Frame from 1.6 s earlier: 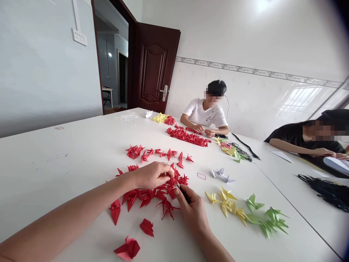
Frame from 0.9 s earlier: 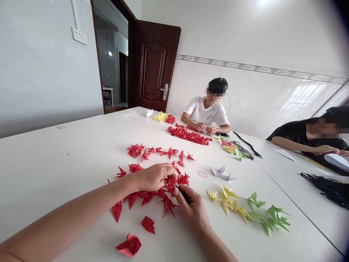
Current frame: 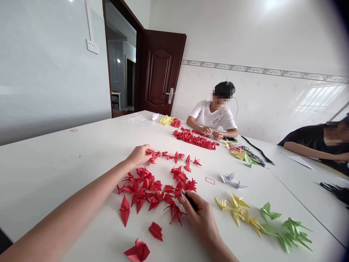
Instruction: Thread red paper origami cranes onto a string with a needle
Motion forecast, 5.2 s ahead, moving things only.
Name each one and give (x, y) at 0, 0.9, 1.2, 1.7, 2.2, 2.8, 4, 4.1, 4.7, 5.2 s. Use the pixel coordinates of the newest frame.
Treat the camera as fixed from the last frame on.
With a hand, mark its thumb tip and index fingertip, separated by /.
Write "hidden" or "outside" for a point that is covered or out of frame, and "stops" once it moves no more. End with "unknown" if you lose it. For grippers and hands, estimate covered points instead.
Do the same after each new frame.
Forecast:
red paper crane: (143, 172) (153, 169) (173, 176) (176, 181) (177, 182) (177, 182) (146, 154) (145, 154) hidden hidden
red paper crane: hidden hidden hidden hidden hidden hidden (139, 175) (139, 175) (138, 175) (168, 178)
left hand: (151, 156)/(154, 152) (154, 165)/(156, 169) (171, 174)/(174, 177) (178, 182)/(186, 177) (179, 184)/(186, 180) (178, 184)/(186, 182) (144, 151)/(148, 151) (143, 149)/(148, 149) (137, 171)/(140, 172) (167, 172)/(171, 170)
right hand: (182, 197)/(181, 198) (182, 196)/(181, 200) (182, 197)/(181, 198) (182, 197)/(182, 201) (182, 196)/(183, 207) (182, 197)/(182, 207) (181, 197)/(180, 198) stops

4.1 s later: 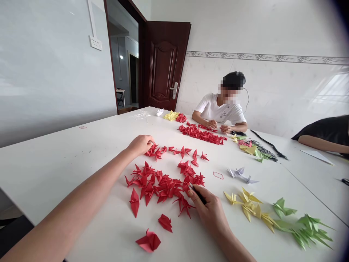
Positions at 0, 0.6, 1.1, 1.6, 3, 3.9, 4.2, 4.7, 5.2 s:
red paper crane: (147, 169) (145, 169) (176, 172) (185, 179) (179, 171) hidden hidden hidden hidden
red paper crane: hidden hidden hidden hidden hidden (158, 173) (158, 173) (187, 179) (190, 183)
left hand: (149, 144)/(154, 144) (144, 165)/(147, 166) (174, 166)/(179, 164) (184, 178)/(189, 177) (178, 167)/(182, 164) (151, 166)/(159, 166) (161, 166)/(162, 169) (179, 178)/(188, 177) (180, 183)/(197, 174)
right hand: (189, 190)/(188, 191) (190, 190)/(189, 191) (190, 190)/(189, 191) (189, 191)/(189, 201) (189, 191)/(187, 194) (188, 191)/(187, 187) (189, 189)/(187, 189) (193, 187)/(190, 188) (193, 191)/(188, 195)

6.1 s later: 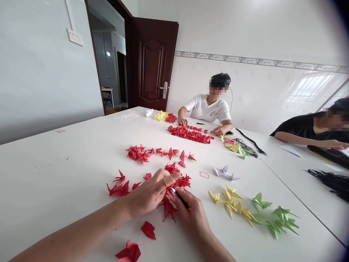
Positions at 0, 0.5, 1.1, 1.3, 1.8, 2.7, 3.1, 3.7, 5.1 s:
red paper crane: (169, 191) (169, 193) (171, 191) (171, 192) (170, 192) (170, 192) (170, 192) (153, 168) hidden
left hand: (161, 189)/(179, 175) (163, 190)/(180, 176) (163, 190)/(179, 176) (163, 190)/(181, 176) (162, 190)/(180, 177) (163, 189)/(180, 176) (162, 189)/(180, 177) (151, 168)/(158, 167) (152, 176)/(157, 176)
right hand: (174, 196)/(170, 197) (174, 196)/(171, 198) (175, 195)/(171, 198) (175, 194)/(171, 198) (175, 195)/(170, 198) (175, 195)/(170, 199) (175, 195)/(170, 197) (173, 195)/(171, 194) (172, 198)/(176, 205)

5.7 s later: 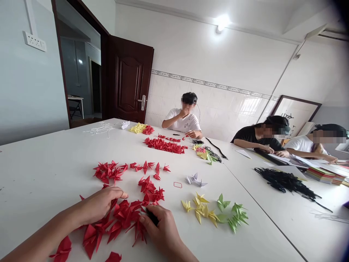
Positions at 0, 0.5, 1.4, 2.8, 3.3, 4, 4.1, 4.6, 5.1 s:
red paper crane: hidden (115, 199) (136, 205) (104, 174) hidden hidden hidden hidden hidden
red paper crane: hidden hidden hidden hidden (122, 210) (129, 199) (130, 203) (135, 207) (135, 206)
left hand: (109, 204)/(127, 198) (113, 199)/(122, 200) (131, 202)/(133, 204) (103, 176)/(109, 171) (117, 205)/(132, 201) (129, 201)/(136, 196) (129, 203)/(138, 199) (135, 213)/(144, 203) (135, 209)/(143, 201)
right hand: (144, 217)/(148, 225) (144, 217)/(148, 227) (144, 213)/(143, 214) (142, 218)/(142, 217) (142, 217)/(142, 217) (143, 216)/(142, 215) (143, 216)/(142, 216) (145, 216)/(144, 227) (144, 216)/(143, 222)

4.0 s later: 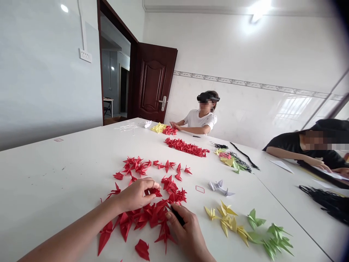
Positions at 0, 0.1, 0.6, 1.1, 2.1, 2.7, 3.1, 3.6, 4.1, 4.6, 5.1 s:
red paper crane: (156, 192) (157, 196) (161, 201) (161, 200) hidden hidden hidden hidden hidden hidden hidden
left hand: (156, 194)/(161, 191) (156, 197)/(163, 194) (161, 206)/(169, 199) (161, 203)/(168, 197) (158, 197)/(162, 194) (164, 210)/(169, 202) (163, 208)/(167, 203) (161, 209)/(167, 204) (161, 210)/(166, 205) (160, 210)/(165, 208) (159, 207)/(163, 206)
right hand: (168, 212)/(166, 210) (169, 212)/(167, 211) (171, 212)/(169, 221) (170, 211)/(168, 217) (170, 211)/(168, 210) (170, 211)/(168, 213) (170, 210)/(170, 217) (169, 211)/(168, 215) stops

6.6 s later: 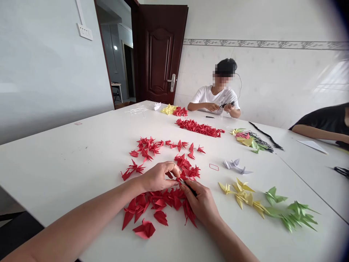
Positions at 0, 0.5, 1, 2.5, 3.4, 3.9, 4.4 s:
red paper crane: (176, 178) (152, 149) hidden hidden hidden hidden hidden
red paper crane: hidden hidden hidden (174, 176) (175, 178) (166, 164) (141, 148)
left hand: (177, 183)/(178, 180) (153, 152)/(157, 149) (145, 161)/(148, 162) (177, 181)/(182, 179) (177, 182)/(182, 181) (166, 164)/(168, 163) (142, 151)/(146, 149)
right hand: (183, 184)/(182, 192) (183, 186)/(180, 189) (182, 185)/(180, 185) (184, 185)/(179, 186) (184, 184)/(181, 190) (183, 185)/(181, 185) (182, 187)/(182, 182)

